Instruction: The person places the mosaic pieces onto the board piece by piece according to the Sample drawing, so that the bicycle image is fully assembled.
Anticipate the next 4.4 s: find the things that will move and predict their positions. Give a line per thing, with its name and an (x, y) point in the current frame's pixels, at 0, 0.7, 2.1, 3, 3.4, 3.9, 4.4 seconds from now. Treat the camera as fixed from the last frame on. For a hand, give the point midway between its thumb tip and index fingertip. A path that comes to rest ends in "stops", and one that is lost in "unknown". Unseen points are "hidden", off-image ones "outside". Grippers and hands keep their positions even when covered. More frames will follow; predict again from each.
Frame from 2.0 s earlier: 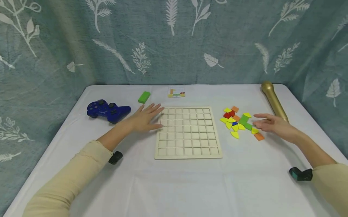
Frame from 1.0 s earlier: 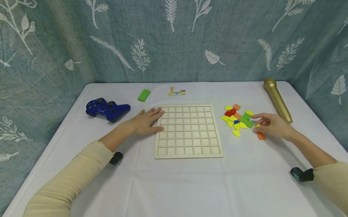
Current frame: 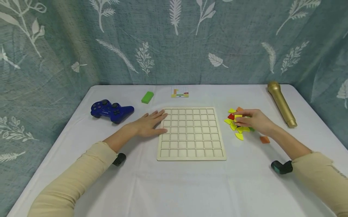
yellow quarter-circle mosaic piece: (238, 118) (215, 117) (186, 121) (185, 123) stops
right hand: (226, 117) (206, 116) (179, 120) (178, 116) (185, 112) (210, 101) (233, 98)

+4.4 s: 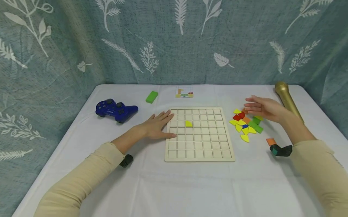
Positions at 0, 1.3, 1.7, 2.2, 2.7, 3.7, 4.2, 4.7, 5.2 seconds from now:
orange square mosaic piece: (271, 142) (271, 142) (272, 141) (274, 139) (267, 127) (214, 117) (196, 119) (186, 121) (185, 123)
right hand: (239, 98) (256, 135) (257, 137) (259, 135) (254, 125) (207, 116) (190, 117) (180, 118) (178, 118)

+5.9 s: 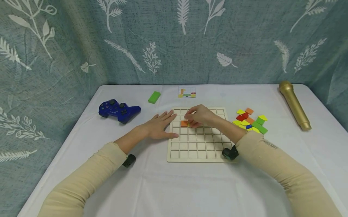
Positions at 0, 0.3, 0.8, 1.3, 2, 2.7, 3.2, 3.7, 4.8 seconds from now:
orange square mosaic piece: (249, 111) (249, 111) (249, 111) (249, 111) (249, 111) (249, 110) (251, 107) (247, 105) (211, 123)
right hand: (178, 117) (181, 115) (203, 110) (230, 101) (240, 102) (237, 108) (239, 106) (237, 104) (203, 122)

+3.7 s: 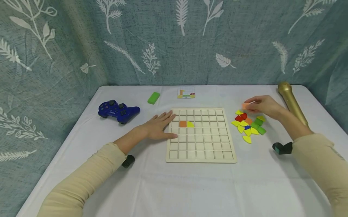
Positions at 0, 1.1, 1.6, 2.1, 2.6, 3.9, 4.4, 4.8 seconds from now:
orange square mosaic piece: (246, 106) (210, 124) (190, 128) (184, 129) stops
right hand: (236, 105) (202, 122) (184, 126) (178, 127) (177, 128) (179, 124) (198, 120) (220, 107)

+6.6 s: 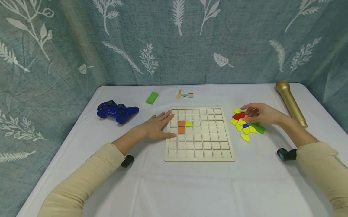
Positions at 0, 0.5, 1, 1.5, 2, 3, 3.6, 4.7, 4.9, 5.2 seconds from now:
orange square mosaic piece: (246, 119) (247, 117) (248, 112) (242, 112) (224, 121) (197, 134) (185, 137) (181, 137) stops
right hand: (234, 115) (234, 115) (235, 112) (231, 111) (217, 119) (190, 131) (179, 134) (176, 131) (179, 131) (194, 128)

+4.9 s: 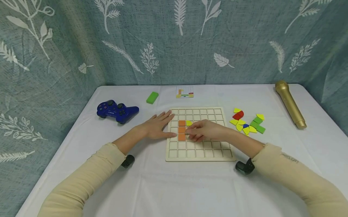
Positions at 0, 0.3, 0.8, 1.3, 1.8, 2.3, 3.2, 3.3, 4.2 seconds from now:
yellow quarter-circle mosaic piece: (246, 137) (246, 137) (246, 137) (246, 137) (246, 137) (244, 138) (245, 135) (244, 133) (204, 144)
right hand: (180, 131) (194, 128) (220, 119) (234, 122) (236, 131) (234, 136) (235, 135) (234, 134) (196, 143)

